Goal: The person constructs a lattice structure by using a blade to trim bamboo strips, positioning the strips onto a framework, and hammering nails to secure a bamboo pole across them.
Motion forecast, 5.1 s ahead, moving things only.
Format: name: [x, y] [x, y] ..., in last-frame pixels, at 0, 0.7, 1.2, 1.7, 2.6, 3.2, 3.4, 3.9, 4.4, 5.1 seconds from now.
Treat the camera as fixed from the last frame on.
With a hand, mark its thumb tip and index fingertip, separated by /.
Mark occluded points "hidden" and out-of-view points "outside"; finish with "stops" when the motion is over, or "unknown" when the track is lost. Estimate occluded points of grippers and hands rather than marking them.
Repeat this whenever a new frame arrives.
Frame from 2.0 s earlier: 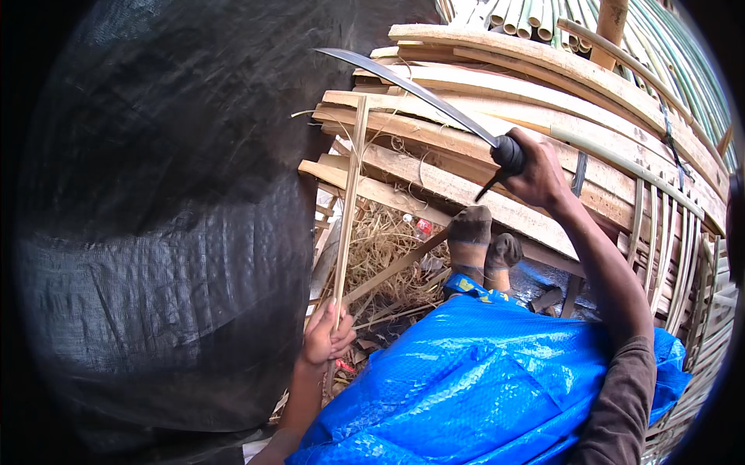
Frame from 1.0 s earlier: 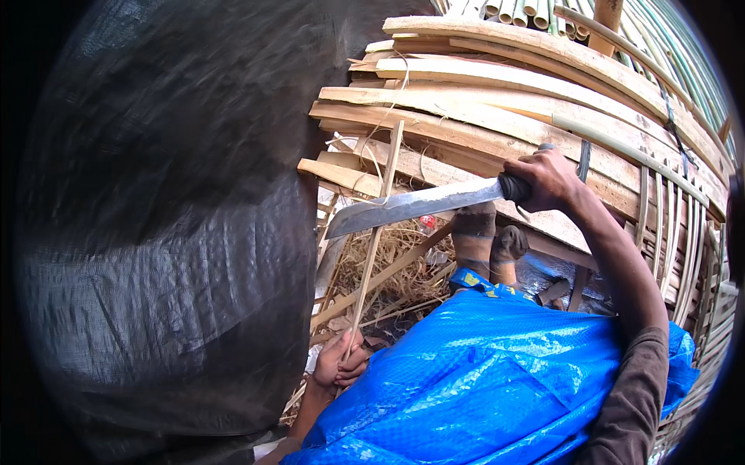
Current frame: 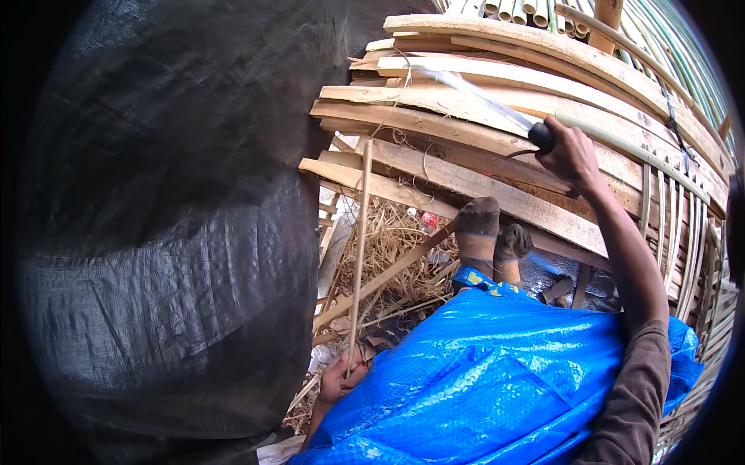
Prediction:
machete with black handle: [491, 107] [375, 274] [413, 205] [398, 137] [486, 118] [375, 270] [444, 145] [507, 72] [506, 59] [546, 77]
thin pale bamboo strip: [360, 253] [396, 211] [379, 238] [354, 242] [354, 248] [388, 227] [388, 246] [320, 242] [329, 225] [401, 15]
left hand: [339, 349]/[351, 367] [390, 291]/[400, 291] [363, 328]/[372, 332] [355, 329]/[363, 331] [343, 359]/[352, 361] [372, 338]/[381, 340] [365, 353]/[375, 353] [340, 313]/[342, 310] [349, 313]/[342, 295] [373, 93]/[381, 77]
right hand: [540, 146]/[541, 132] [447, 268]/[439, 254] [492, 205]/[480, 189] [478, 191]/[479, 165] [542, 157]/[545, 140] [454, 256]/[442, 239] [509, 175]/[507, 160] [508, 128]/[519, 110] [541, 130]/[550, 101] [587, 120]/[571, 93]

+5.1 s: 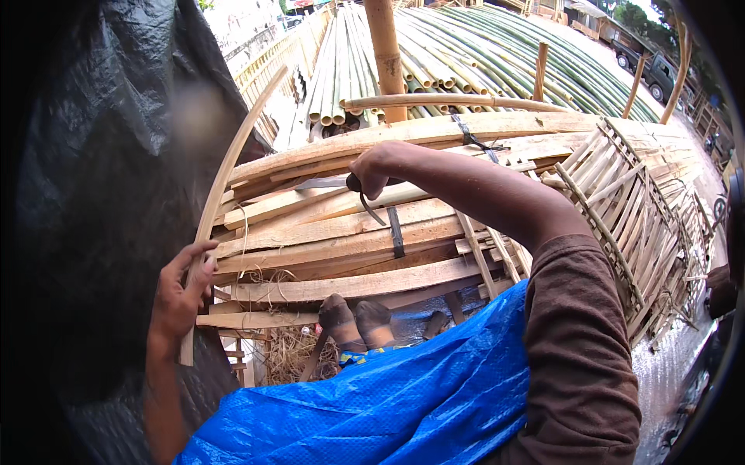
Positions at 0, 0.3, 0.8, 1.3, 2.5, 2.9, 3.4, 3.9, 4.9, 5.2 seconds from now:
machete with black handle: [336, 183] [378, 173] [386, 174] [389, 174] [440, 149] [451, 147] stops
thin pale bamboo strip: [213, 203] [265, 139] [272, 217] [296, 229] [299, 213] [395, 209] [441, 239] [457, 262] stops
left hand: [212, 262]/[215, 247] [262, 170]/[266, 159] [284, 239]/[285, 233] [303, 245]/[303, 239] [308, 239]/[308, 232] [392, 253]/[395, 245] [438, 322]/[446, 308] [413, 331]/[421, 326] stops
right hand: [380, 195]/[365, 179] [424, 193]/[413, 177] [428, 189]/[421, 176] [433, 185]/[423, 172] [477, 166]/[473, 144] [446, 192]/[446, 180] [441, 276]/[449, 261] [468, 319]/[470, 293] [464, 303]/[465, 277] [463, 301]/[464, 274]

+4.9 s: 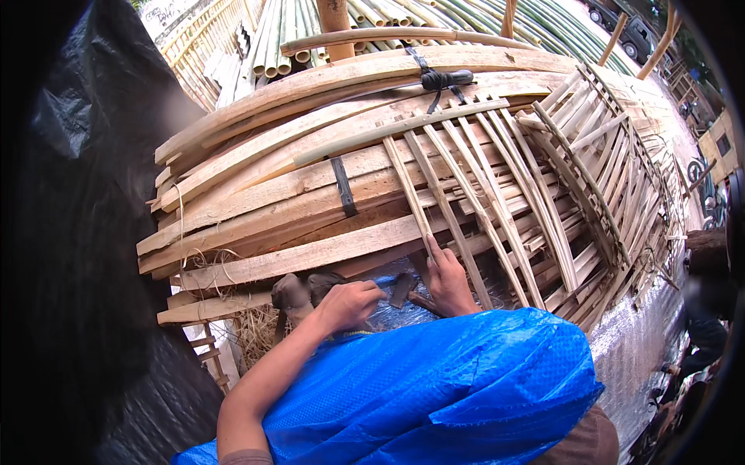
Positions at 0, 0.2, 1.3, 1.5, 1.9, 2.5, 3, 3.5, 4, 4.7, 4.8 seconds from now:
left hand: [375, 304]/[384, 298] [375, 304]/[384, 297] [376, 309]/[385, 302] [375, 310]/[384, 303] [375, 312]/[385, 304] [386, 183]/[379, 147] [411, 173]/[380, 128] [398, 167]/[371, 126] [399, 164]/[368, 128] [412, 160]/[381, 125] unknown
right hand: [431, 265]/[430, 235] [429, 263]/[428, 232] [432, 263]/[428, 230] [431, 263]/[428, 229] [432, 264]/[428, 232] [431, 267]/[430, 232] [428, 276]/[428, 237] [515, 273]/[521, 251] [510, 342]/[515, 333] stops

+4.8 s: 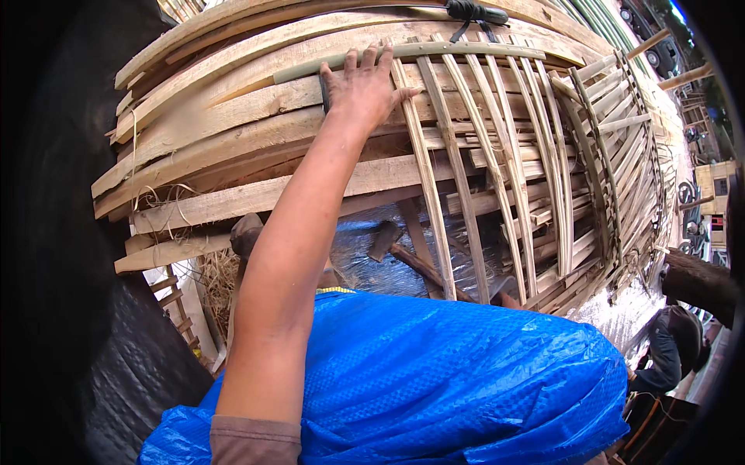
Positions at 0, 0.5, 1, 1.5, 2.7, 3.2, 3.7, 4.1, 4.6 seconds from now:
hammer with wooden handle: [410, 258] [410, 258] [410, 258] [389, 238] [453, 168] [515, 125] stops
small metal nail: hidden hidden [412, 210] hidden hidden hidden hidden hidden [391, 42]
right hand: [487, 308]/[494, 300] [528, 304]/[531, 299] [420, 218]/[416, 211] [389, 264]/[393, 238] [436, 181]/[434, 159] [499, 94]/[505, 63] [414, 61]/[393, 49] [395, 36]/[380, 14] [391, 41]/[388, 24]

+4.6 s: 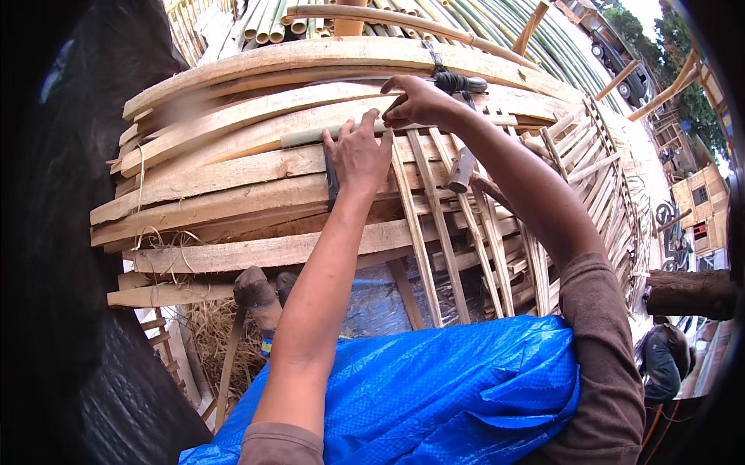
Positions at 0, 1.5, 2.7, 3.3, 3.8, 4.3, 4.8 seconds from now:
hammer with wooden handle: [485, 187] [485, 187] [485, 187] [489, 188] [483, 174] [427, 125] [433, 116]
left hand: [393, 135]/[373, 114] [390, 137]/[373, 123] [383, 118]/[368, 98] [387, 120]/[380, 115] [385, 123]/[370, 103] stops
right hand: [386, 114]/[383, 96] [390, 114]/[390, 109] [385, 118]/[388, 112] [500, 230]/[515, 200] [503, 206]/[507, 191] [445, 164]/[449, 148] [448, 161]/[451, 146]

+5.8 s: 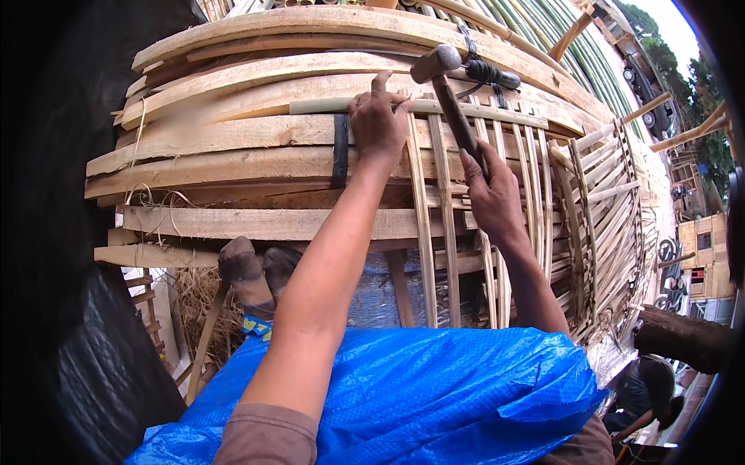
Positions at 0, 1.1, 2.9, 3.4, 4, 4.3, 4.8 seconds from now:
hammer with wooden handle: [454, 113] [469, 90] [448, 121] [451, 122] [511, 55] [462, 99] [505, 56]
left hand: [411, 99]/[390, 71] [411, 97]/[389, 72] [417, 126]/[388, 91] [421, 132]/[391, 93] [413, 131]/[385, 96] stops
right hand: [466, 153]/[470, 142] [476, 140]/[478, 132] [459, 157]/[467, 152] [460, 158]/[466, 149] [499, 113]/[492, 112] [467, 142]/[472, 137] [497, 115]/[492, 112]

